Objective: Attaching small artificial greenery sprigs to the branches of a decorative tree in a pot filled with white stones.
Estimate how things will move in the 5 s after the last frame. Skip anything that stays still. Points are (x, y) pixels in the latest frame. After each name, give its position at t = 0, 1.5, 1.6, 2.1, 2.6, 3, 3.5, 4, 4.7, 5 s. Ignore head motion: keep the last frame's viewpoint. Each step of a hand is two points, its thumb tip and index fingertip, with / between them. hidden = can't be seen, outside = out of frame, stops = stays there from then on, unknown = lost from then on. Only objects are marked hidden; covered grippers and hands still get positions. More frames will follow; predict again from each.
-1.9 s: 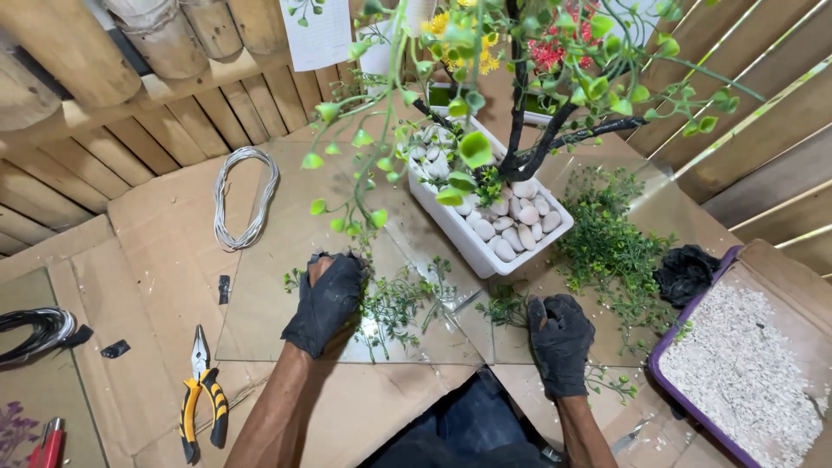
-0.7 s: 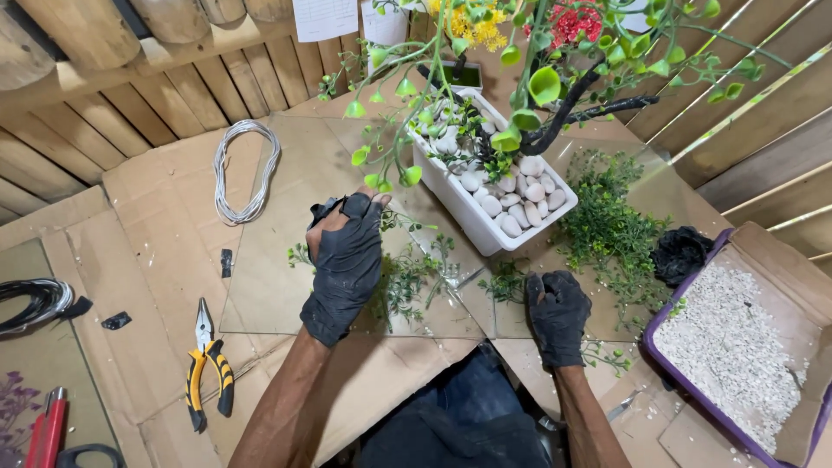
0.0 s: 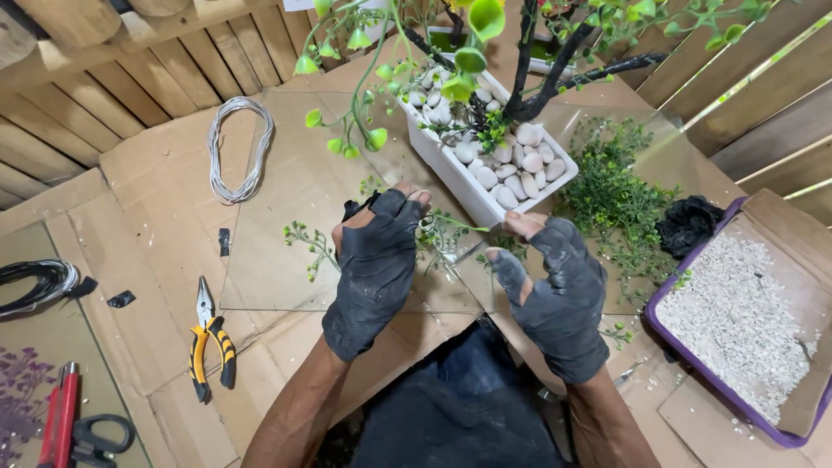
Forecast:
bunch of light green budded sprigs: (422, 231) (385, 236) (385, 235) (372, 237) (362, 239) (355, 243) (349, 238) (349, 236) (350, 245) (333, 240)
left hand: (404, 241)/(398, 213) (397, 272)/(386, 258) (401, 271)/(391, 256) (417, 267)/(397, 241) (418, 274)/(402, 248) (435, 272)/(423, 243) (401, 272)/(391, 243) (397, 265)/(388, 235) (436, 281)/(437, 249) (425, 282)/(430, 251)
right hand: (482, 245)/(506, 215) (420, 281)/(431, 255) (408, 281)/(411, 250) (421, 260)/(429, 252) (521, 238)/(529, 234) (525, 244)/(537, 240) (519, 252)/(534, 244) (418, 265)/(426, 251) (508, 257)/(530, 233) (525, 247)/(547, 238)

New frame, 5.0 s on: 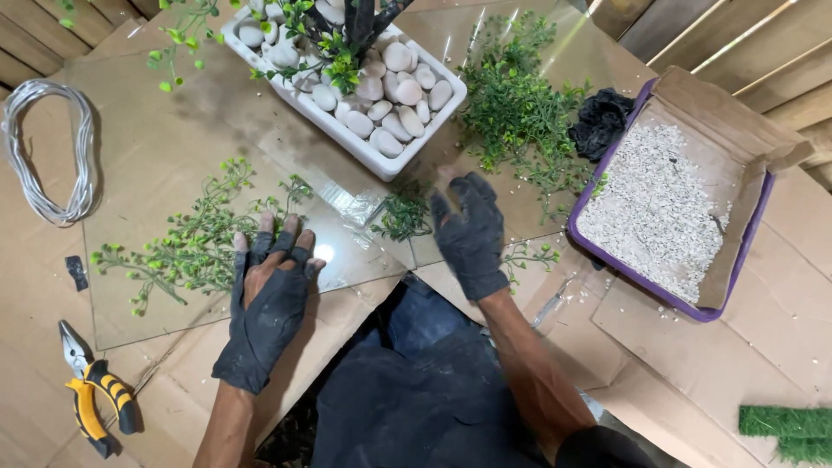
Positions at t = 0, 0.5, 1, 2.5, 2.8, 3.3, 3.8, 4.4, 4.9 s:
large tangle of leafy green sprigs: (517, 101) (516, 97) (510, 118) (511, 121) (511, 121) (511, 121) (519, 117) (531, 117) (534, 125)
leafy sprig with lime tips: hidden hidden hidden hidden hidden hidden hidden (569, 109) (622, 118)
left hand: (316, 263)/(309, 228) (336, 283)/(328, 243) (352, 295)/(345, 264) (408, 262)/(389, 229) (430, 257)/(412, 224) (467, 265)/(456, 235) (463, 274)/(453, 242) (524, 201)/(486, 148) (486, 181)/(487, 151)
right hand: (425, 193)/(447, 177) (519, 153)/(523, 139) (563, 130)/(556, 130) (554, 178)/(561, 164) (551, 183)/(559, 176) (544, 156)/(559, 156) (556, 117)/(570, 123) (557, 133)/(566, 149) (607, 137)/(600, 150)

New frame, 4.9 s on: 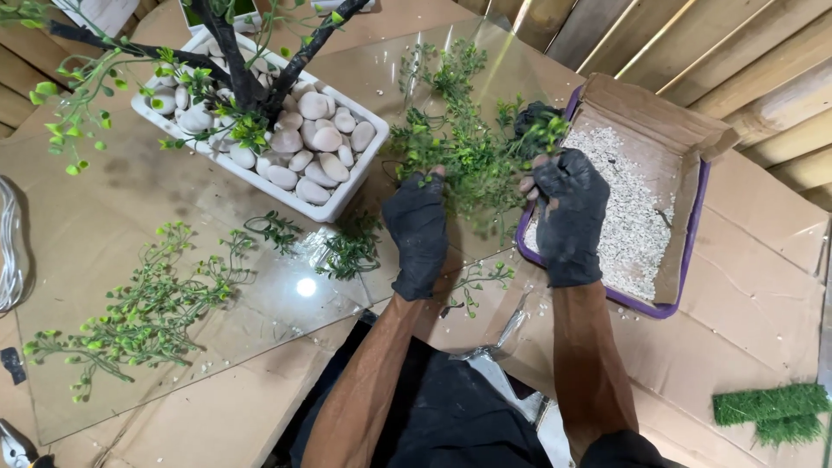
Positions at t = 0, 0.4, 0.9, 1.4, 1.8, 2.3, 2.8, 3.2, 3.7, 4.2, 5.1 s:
small bunch of dark green sprigs: (350, 247) (350, 247) (350, 247) (350, 247) (351, 232) (322, 247) (310, 236) (308, 245) stops
large tangle of leafy green sprigs: (468, 149) (458, 141) (443, 139) (449, 142) (445, 149) (445, 149) (445, 149) (445, 149) (450, 136) (445, 141) (445, 131)
leafy sprig with lime tips: (546, 135) (579, 129) (510, 157) (541, 162) (430, 218) (326, 250) hidden hidden hidden hidden hidden
small dark green sprig: hidden hidden hidden hidden hidden hidden hidden hidden hidden (440, 185) (452, 198)
left hand: (440, 204)/(434, 175) (469, 178)/(450, 157) (491, 192)/(482, 168) (420, 200)/(438, 171) (370, 269)/(346, 243) (349, 268)/(330, 259) (374, 271)/(353, 248) (418, 270)/(394, 240) (444, 191)/(439, 171) (402, 182)/(407, 175) (443, 197)/(432, 174)
right hand: (535, 155)/(531, 168) (556, 156)/(564, 173) (495, 186)/(500, 206) (520, 194)/(527, 192) (433, 225)/(437, 215) (341, 258)/(342, 233) (424, 211)/(429, 183) (447, 178)/(455, 171) (448, 171)/(450, 160) (470, 174)/(466, 156) (447, 191)/(457, 171)

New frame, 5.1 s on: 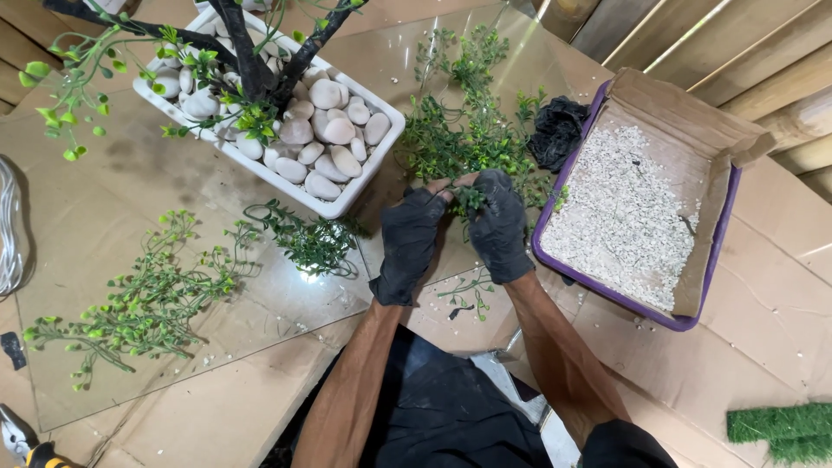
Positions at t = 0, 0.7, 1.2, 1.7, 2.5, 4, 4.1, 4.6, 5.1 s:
small bunch of dark green sprigs: (316, 243) (316, 243) (316, 243) (316, 243) (316, 243) (318, 242) (312, 241) (281, 251) (288, 251)
small dark green sprig: (467, 199) (450, 170) (448, 162) (442, 181) (446, 196) (357, 220) hidden hidden hidden
left hand: (458, 198)/(448, 174) (430, 184)/(429, 176) (425, 181)/(427, 174) (444, 152)/(442, 128) (440, 171)/(442, 153) (421, 245)/(421, 223) (415, 235)/(415, 211) (373, 257)/(361, 244) (460, 203)/(430, 166)
right hand: (461, 191)/(473, 171) (475, 174)/(492, 151) (487, 146)/(497, 122) (500, 137)/(501, 128) (519, 128)/(522, 120) (468, 150)/(484, 139) (466, 150)/(484, 139) (465, 148)/(480, 139) (469, 152)/(475, 142)

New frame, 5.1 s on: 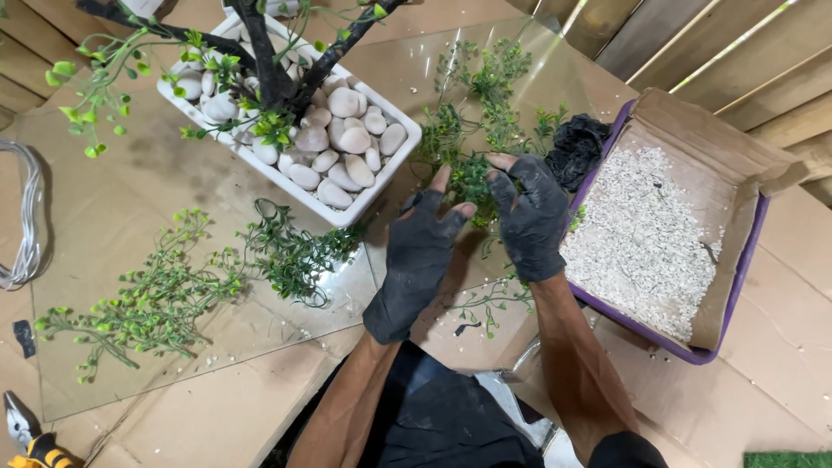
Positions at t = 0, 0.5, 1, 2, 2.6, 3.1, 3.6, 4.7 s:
small dark green sprig: (471, 179) (474, 177) (456, 168) (454, 170) (448, 167) (443, 173) (336, 248) (341, 243)
left hand: (471, 216)/(443, 176) (466, 199)/(456, 175) (452, 190)/(436, 163) (459, 199)/(445, 177) (459, 205)/(456, 190) (458, 205)/(444, 197) (335, 275)/(320, 282) (472, 193)/(456, 163)
right hand: (483, 164)/(490, 155) (527, 156)/(508, 140) (470, 169)/(474, 172) (473, 184)/(480, 176) (464, 184)/(471, 178) (472, 183)/(477, 171) (485, 179)/(483, 168) (472, 174)/(484, 168)

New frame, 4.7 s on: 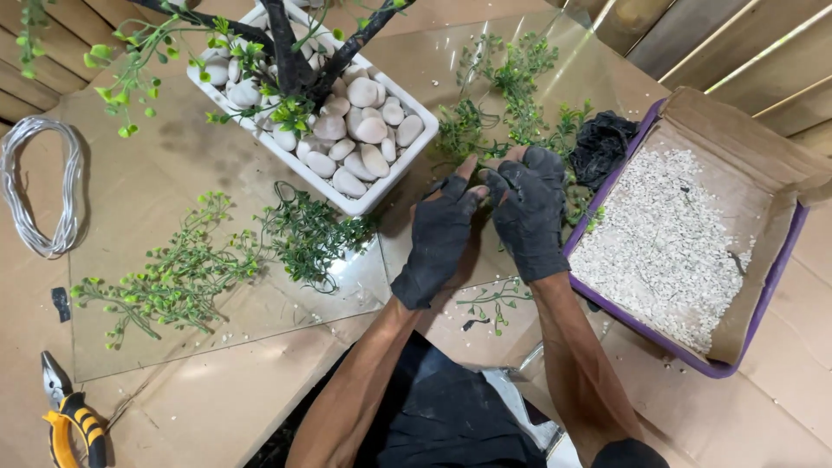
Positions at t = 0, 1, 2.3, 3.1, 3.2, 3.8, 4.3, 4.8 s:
bright green leafy sprig: hidden (454, 206) (474, 166) (467, 173) (461, 166) (470, 156) (468, 162) (476, 190)
left hand: (486, 190)/(472, 159) (433, 184)/(422, 180) (445, 175)/(452, 176) (450, 181)/(459, 186) (450, 182)/(460, 187) (468, 195)/(469, 182) (464, 191)/(459, 179) (461, 192)/(456, 182)
right hand: (487, 170)/(500, 165) (495, 177)/(501, 161) (475, 187)/(508, 132) (467, 196)/(506, 118) (475, 184)/(510, 121) (475, 187)/(490, 172) (477, 191)/(490, 177) (477, 199)/(490, 181)

